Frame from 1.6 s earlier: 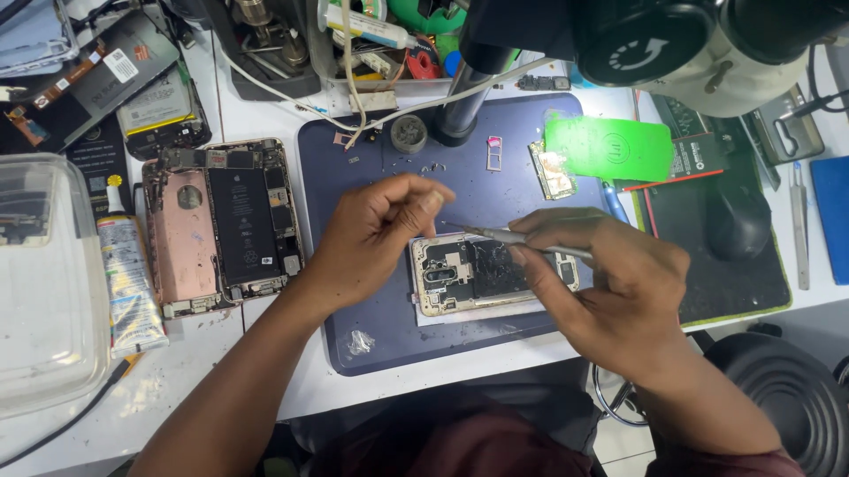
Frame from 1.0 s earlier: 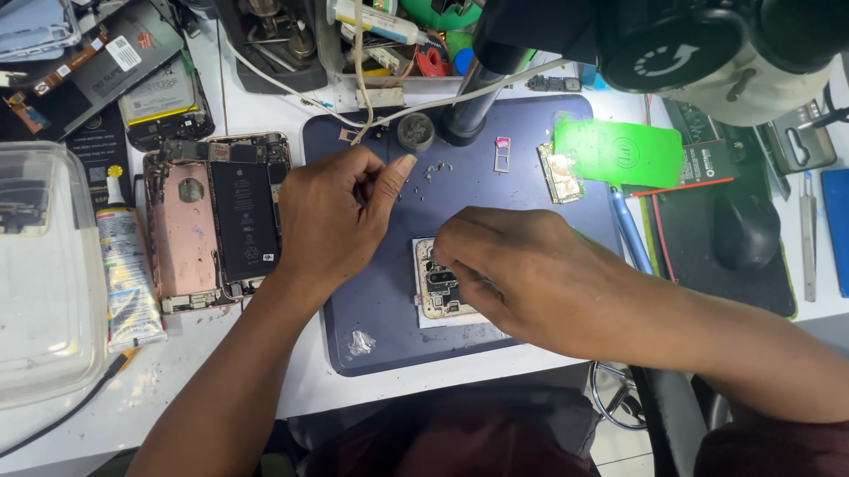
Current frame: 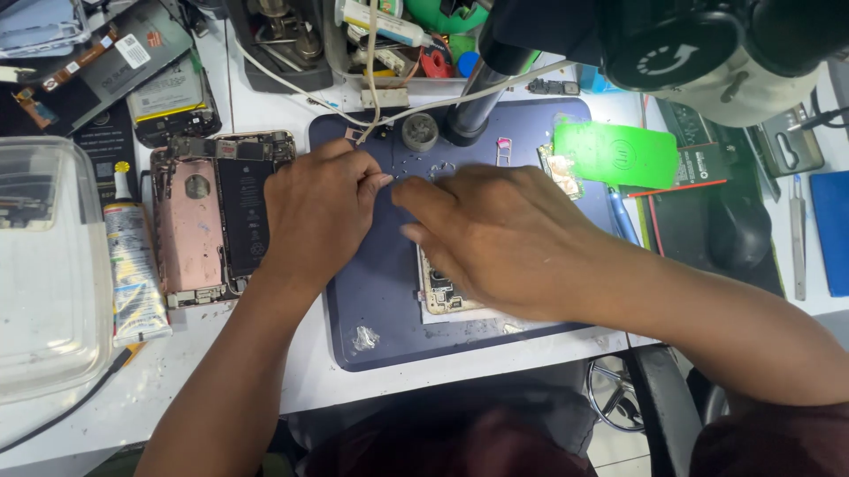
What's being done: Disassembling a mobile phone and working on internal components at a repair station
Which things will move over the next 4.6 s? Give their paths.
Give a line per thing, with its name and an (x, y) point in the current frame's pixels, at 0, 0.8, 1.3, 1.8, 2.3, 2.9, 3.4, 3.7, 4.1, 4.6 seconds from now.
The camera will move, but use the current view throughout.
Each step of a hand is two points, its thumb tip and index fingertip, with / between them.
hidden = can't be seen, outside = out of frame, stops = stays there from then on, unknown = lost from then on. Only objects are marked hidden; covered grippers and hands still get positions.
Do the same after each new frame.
silver metal scalpel: hidden hidden hidden (543, 262) (545, 250) (539, 255) (529, 255) (492, 291) hidden hidden
left hand: (384, 175)/(371, 188) (406, 156)/(374, 170) (410, 157)/(384, 187) (454, 194)/(450, 233) (451, 202)/(450, 236) (459, 205)/(453, 238) (455, 203)/(470, 228) (423, 167)/(431, 204) (423, 167)/(425, 202) (437, 176)/(423, 202)
right hand: (415, 235)/(414, 205) (410, 242)/(417, 214) (438, 245)/(398, 205) (532, 273)/(586, 301) (528, 261)/(557, 254) (530, 271)/(544, 266) (521, 265)/(539, 259) (496, 309)/(496, 303) (466, 307)/(464, 304) (465, 303)/(488, 315)

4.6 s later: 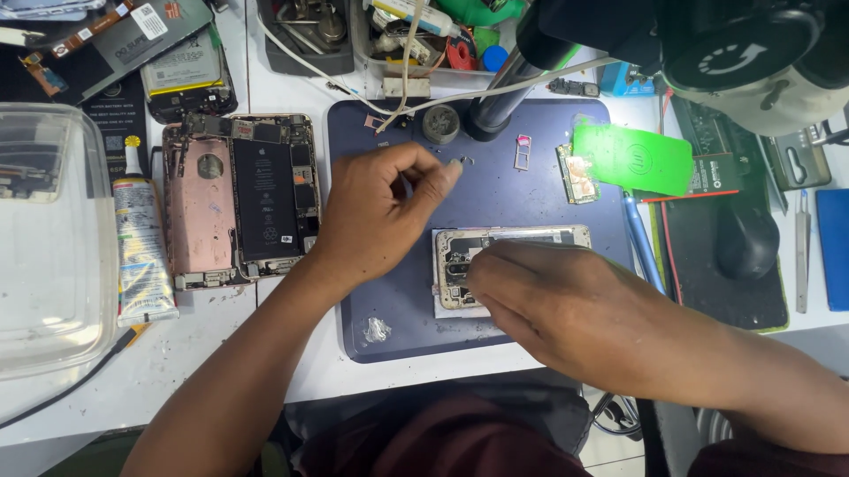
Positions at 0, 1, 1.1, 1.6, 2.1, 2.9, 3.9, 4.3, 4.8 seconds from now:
silver metal scalpel: hidden (563, 254) (562, 255) (552, 259) (513, 281) (492, 284) (480, 284) hidden hidden
left hand: (460, 168)/(443, 194) (493, 256)/(477, 249) (493, 259)/(477, 247) (489, 253)/(472, 250) (465, 193)/(448, 197) (470, 186)/(437, 207) (467, 185)/(431, 206) (467, 185)/(432, 206) (408, 165)/(402, 151)
right hand: (484, 299)/(507, 312) (564, 270)/(573, 260) (565, 270)/(572, 263) (549, 270)/(557, 260) (520, 291)/(516, 283) (500, 296)/(494, 285) (492, 297)/(495, 301) (489, 297)/(492, 303) (465, 289)/(456, 251)

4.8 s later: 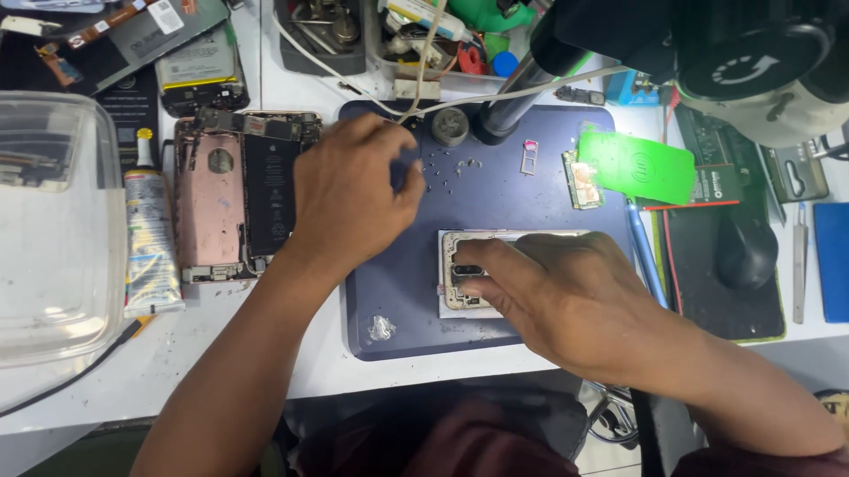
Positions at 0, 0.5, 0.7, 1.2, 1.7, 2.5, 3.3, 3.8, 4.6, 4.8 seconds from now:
silver metal scalpel: hidden hidden hidden (654, 231) (630, 231) (586, 261) (583, 259) (587, 261) (660, 253) (687, 248)
left hand: (415, 166)/(409, 152) (436, 167)/(422, 171) (438, 168)/(431, 171) (435, 157)/(425, 167) (493, 189)/(493, 208) (491, 203)/(489, 229) (491, 199)/(488, 231) (498, 207)/(498, 230) (469, 175)/(438, 214) (458, 166)/(452, 170)
right hand: (471, 288)/(464, 251) (488, 287)/(451, 255) (469, 293)/(456, 256) (625, 230)/(614, 228) (622, 243)/(635, 229) (591, 280)/(614, 273) (590, 282)/(606, 275) (595, 280)/(614, 276) (654, 258)/(668, 248) (680, 254)/(677, 249)

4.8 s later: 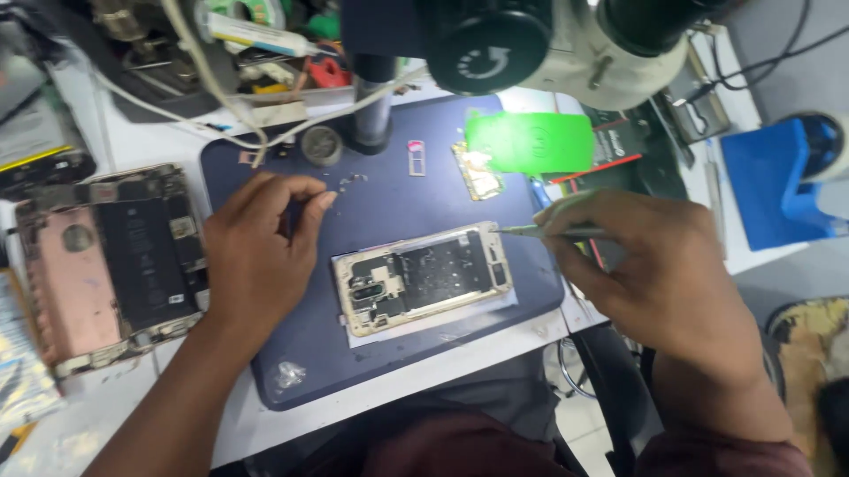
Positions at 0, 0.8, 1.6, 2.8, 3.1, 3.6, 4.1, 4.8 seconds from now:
silver metal scalpel: (557, 232) (528, 232) (531, 231) (458, 273) (458, 276) (518, 254) (549, 222) (529, 204)
left hand: (325, 190)/(322, 195) (312, 185)/(306, 190) (330, 184)/(322, 188) (371, 229)/(379, 256) (373, 231)/(375, 258) (369, 237)/(374, 194) (427, 303)/(406, 257) (427, 301)/(407, 252)
right hand: (552, 239)/(547, 234) (549, 233)/(522, 205) (533, 218)/(530, 189) (456, 290)/(488, 278) (450, 296)/(481, 278) (496, 262)/(510, 254) (540, 230)/(540, 227) (531, 211)/(510, 180)

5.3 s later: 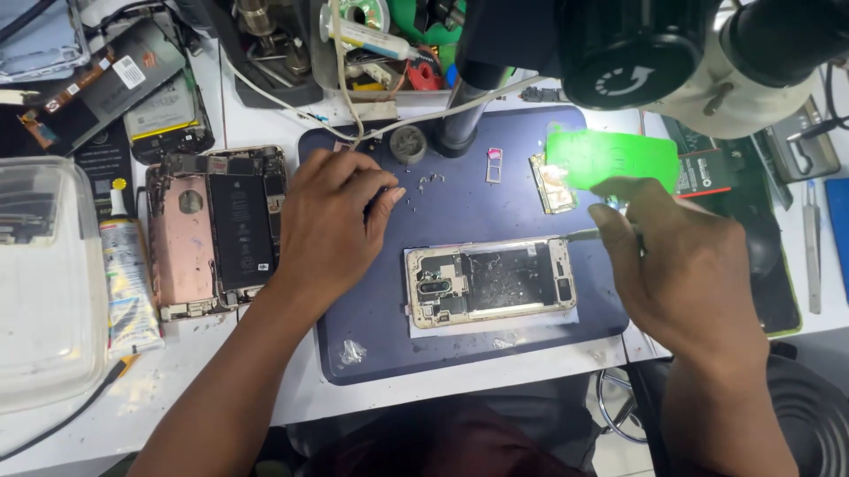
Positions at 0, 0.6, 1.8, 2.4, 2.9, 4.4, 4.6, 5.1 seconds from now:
silver metal scalpel: (600, 233) (593, 233) (612, 248) (523, 274) (523, 274) (433, 323) hidden hidden
left hand: (400, 187)/(393, 183) (415, 206)/(404, 213) (445, 227)/(448, 249) (443, 223)/(448, 251) (441, 222)/(448, 249) (408, 189)/(407, 210) (397, 180)/(398, 202) (378, 174)/(370, 176)
right hand: (605, 212)/(607, 194) (604, 218)/(591, 186) (587, 252)/(612, 242) (521, 289)/(552, 285) (517, 287)/(547, 281) (451, 344)/(446, 334) (433, 344)/(429, 338) (399, 360)/(385, 321)

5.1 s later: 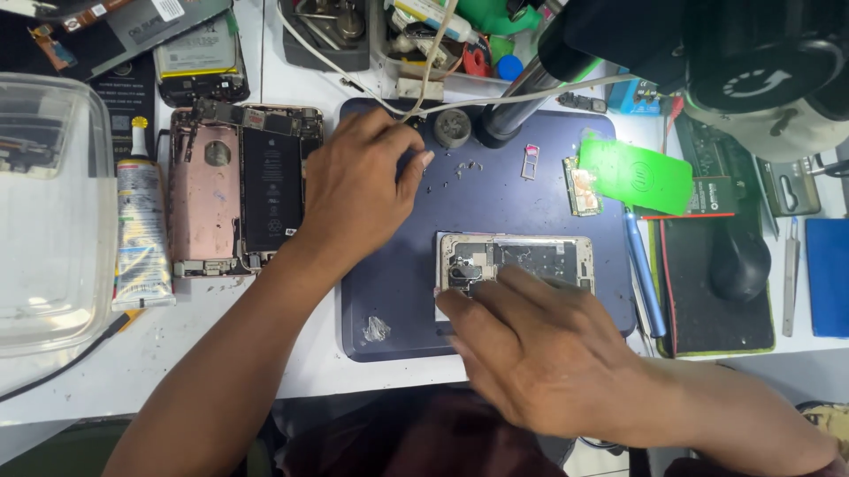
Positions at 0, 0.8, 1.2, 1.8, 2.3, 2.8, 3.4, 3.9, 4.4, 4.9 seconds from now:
silver metal scalpel: hidden hidden (549, 295) hidden hidden hidden (587, 258) (576, 258) (588, 253) (597, 254)
left hand: (426, 154)/(416, 155) (428, 155)/(418, 166) (468, 171)/(448, 171) (468, 172)/(447, 182) (471, 165)/(454, 185) (462, 161)/(460, 190) (487, 200)/(482, 231) (487, 201)/(487, 228) (486, 208)/(486, 227) (494, 216)/(488, 232)
right hand: (456, 336)/(445, 296) (465, 323)/(459, 281) (550, 310)/(556, 293) (452, 316)/(487, 312) (486, 312)/(455, 281) (458, 337)/(471, 295) (571, 267)/(599, 269) (560, 265)/(607, 276) (573, 257)/(605, 259) (585, 247)/(616, 255)

